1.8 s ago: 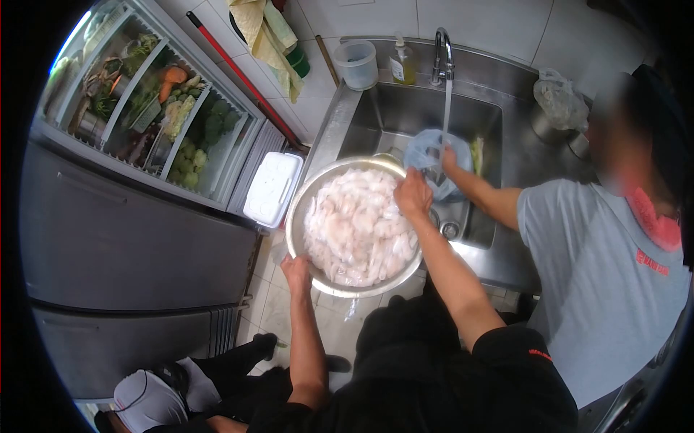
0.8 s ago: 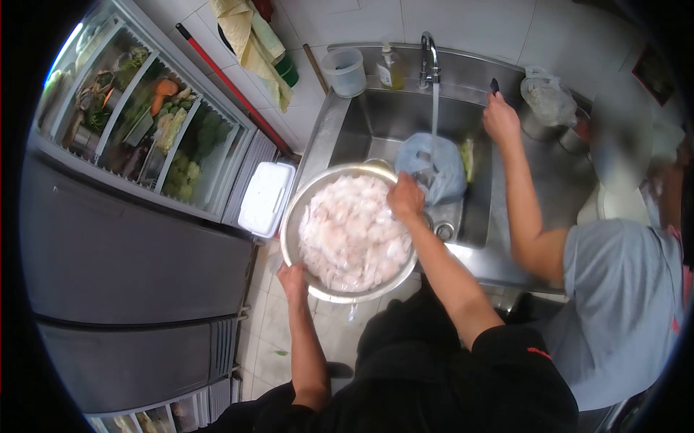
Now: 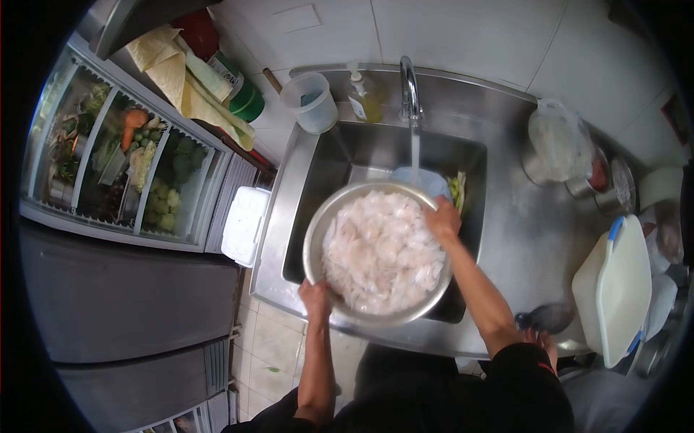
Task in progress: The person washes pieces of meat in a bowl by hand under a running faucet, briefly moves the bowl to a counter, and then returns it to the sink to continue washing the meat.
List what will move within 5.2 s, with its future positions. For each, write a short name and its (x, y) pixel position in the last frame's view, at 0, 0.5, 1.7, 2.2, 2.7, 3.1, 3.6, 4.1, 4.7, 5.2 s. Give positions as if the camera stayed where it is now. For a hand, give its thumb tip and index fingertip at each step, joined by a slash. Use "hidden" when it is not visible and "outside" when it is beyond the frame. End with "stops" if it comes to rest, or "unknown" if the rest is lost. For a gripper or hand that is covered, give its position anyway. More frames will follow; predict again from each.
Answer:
large steel bowl of raw meat: (378, 253) (414, 207) stops
left hand: (327, 284)/(324, 275) (374, 223)/(371, 220) (405, 193)/(409, 200) (409, 214)/(412, 214) (406, 209)/(413, 216) (410, 204)/(415, 209) (406, 207)/(412, 213) (407, 209)/(412, 214) (409, 207)/(411, 215) (405, 203)/(412, 208)
right hand: (424, 206)/(433, 201) (454, 184)/(459, 182) (408, 190)/(421, 198) (412, 184)/(419, 192) (414, 194)/(417, 201) (415, 190)/(415, 194) (417, 190)/(413, 192) (417, 192)/(417, 195) (419, 186)/(415, 180) (415, 186)/(416, 183)

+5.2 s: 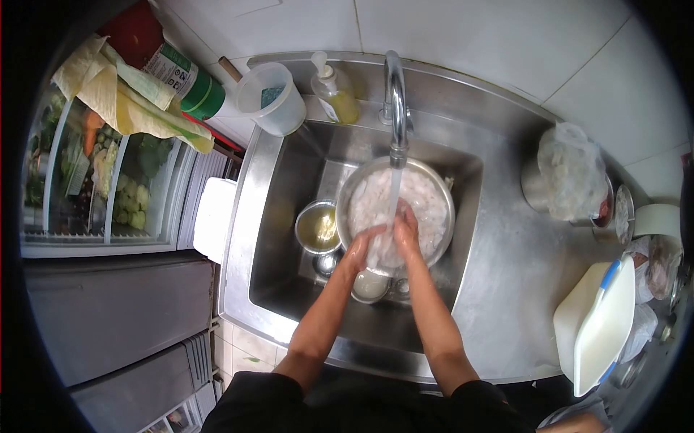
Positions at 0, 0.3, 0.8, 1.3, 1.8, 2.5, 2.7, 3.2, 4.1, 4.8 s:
handful of pale raw meat pieces: (385, 242) (388, 241) (390, 237) (396, 235) (396, 231) (397, 234) (393, 233) (391, 234) (392, 232) (392, 227)
left hand: (381, 225)/(389, 228) (386, 220)/(392, 222) (383, 215)/(390, 218) (388, 214)/(388, 222) (395, 214)/(388, 220) (393, 215)/(384, 218) (389, 214)/(382, 218) (383, 215)/(381, 217) (385, 218)/(386, 214) (390, 206)/(391, 209)
right hand: (394, 206)/(395, 198) (397, 206)/(406, 206) (401, 217)/(398, 219) (408, 213)/(408, 219) (400, 208)/(400, 213) (403, 217)/(403, 217) (400, 217)/(400, 215) (401, 218)/(395, 214) (396, 216)/(392, 218) (397, 213)/(390, 212)

